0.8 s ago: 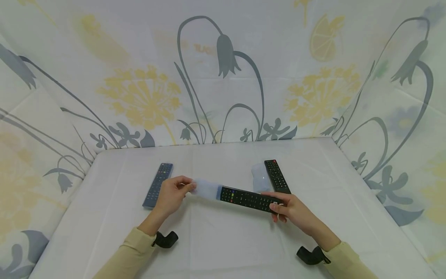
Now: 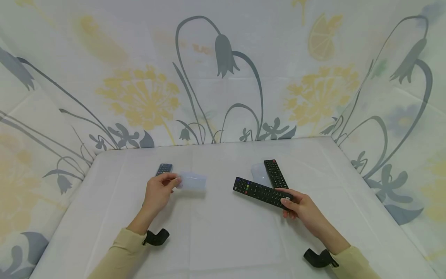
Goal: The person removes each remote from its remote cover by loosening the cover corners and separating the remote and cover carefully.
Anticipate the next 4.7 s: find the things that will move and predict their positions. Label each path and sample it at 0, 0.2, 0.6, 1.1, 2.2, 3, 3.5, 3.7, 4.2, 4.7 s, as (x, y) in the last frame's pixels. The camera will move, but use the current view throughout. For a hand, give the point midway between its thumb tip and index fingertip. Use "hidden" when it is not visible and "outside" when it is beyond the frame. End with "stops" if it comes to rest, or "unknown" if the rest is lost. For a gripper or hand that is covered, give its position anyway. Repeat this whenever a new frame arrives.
black remote with white label: (263, 194) (264, 193) (261, 195) (254, 195) (244, 181) stops
translucent silicone remote cover: (191, 182) (191, 182) (195, 183) (198, 184) (203, 185) (221, 188) (226, 184) stops
left hand: (183, 178) (184, 178) (187, 179) (189, 181) (196, 181) (223, 175) (227, 172) (227, 171) stops
right hand: (279, 194) (279, 194) (277, 196) (269, 206) (257, 207) (255, 203) (255, 202) (254, 200) (254, 199) (257, 198)

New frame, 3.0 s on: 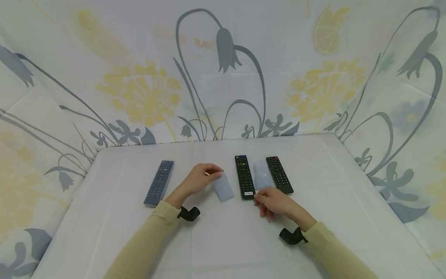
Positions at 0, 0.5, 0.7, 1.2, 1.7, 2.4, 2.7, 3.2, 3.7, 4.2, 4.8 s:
translucent silicone remote cover: (222, 186) (227, 181) (227, 179) stops
black remote control: (160, 183) (160, 183) (160, 183) (160, 183) (160, 183) (160, 183) (160, 183) (160, 183) (160, 182) (162, 181) (179, 181)
translucent silicone remote cover: (160, 184) (160, 184) (160, 184) (160, 184) (160, 184) (160, 184) (160, 184) (160, 184) (160, 182) (162, 182) (179, 181)
left hand: (224, 173) (229, 170) (229, 168) (230, 166) (226, 166) (193, 162) (171, 165) (158, 178) (164, 179) (165, 180) (182, 182)
right hand: (257, 201) (256, 200) (256, 198) (256, 197) (259, 195) (262, 192) (262, 187) (258, 187) (252, 189) (250, 189) (248, 187)

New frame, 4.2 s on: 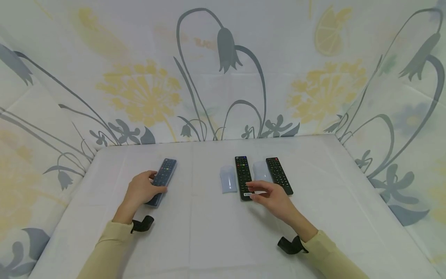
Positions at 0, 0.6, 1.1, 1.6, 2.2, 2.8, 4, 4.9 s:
black remote control: (161, 181) (179, 182) (204, 191) (217, 198) (221, 197) (228, 189) (221, 188) (219, 194)
translucent silicone remote cover: (161, 182) (179, 182) (203, 191) (217, 198) (221, 197) (228, 189) (221, 188) (220, 195)
left hand: (164, 180) (181, 182) (204, 193) (218, 200) (218, 198) (207, 195) (200, 177) (211, 181)
right hand: (250, 190) (247, 188) (243, 182) (239, 187) (243, 186) (255, 179) (245, 201) (236, 203)

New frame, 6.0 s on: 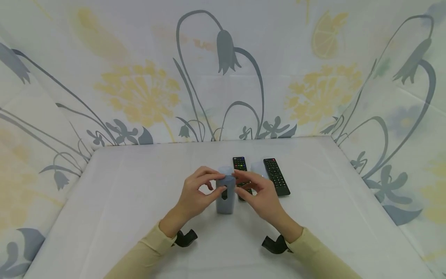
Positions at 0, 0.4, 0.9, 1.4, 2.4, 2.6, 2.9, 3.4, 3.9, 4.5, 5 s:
left hand: (227, 183) (226, 183) (225, 183) (224, 181) (224, 179) (225, 180) (222, 178) (222, 177) (220, 174) (221, 176) (221, 171)
right hand: (236, 181) (229, 183) (226, 182) (226, 180) (227, 178) (228, 177) (226, 177) (225, 179) (230, 175) (225, 181) (227, 181)

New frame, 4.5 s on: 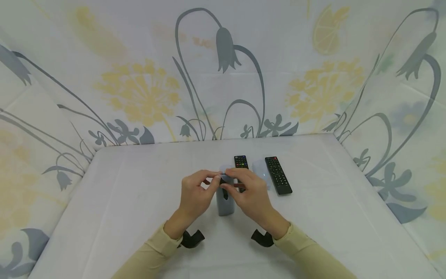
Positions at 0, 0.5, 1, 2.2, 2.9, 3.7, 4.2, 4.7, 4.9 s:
left hand: (222, 175) (222, 171) (224, 175) (225, 177) (223, 174) (220, 181) (221, 181) (218, 184) (219, 186)
right hand: (226, 180) (227, 181) (227, 183) (236, 173) (236, 177) (234, 179) (237, 179) (238, 183) (238, 184)

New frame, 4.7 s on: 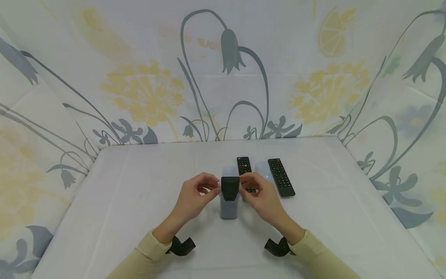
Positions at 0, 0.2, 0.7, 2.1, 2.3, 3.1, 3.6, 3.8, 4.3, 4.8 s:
left hand: (221, 185) (222, 188) (222, 189) (221, 194) (221, 194) (222, 198) (222, 199) (222, 199) (223, 201) (223, 204)
right hand: (241, 184) (241, 186) (239, 189) (237, 195) (237, 195) (238, 199) (238, 198) (238, 201) stops

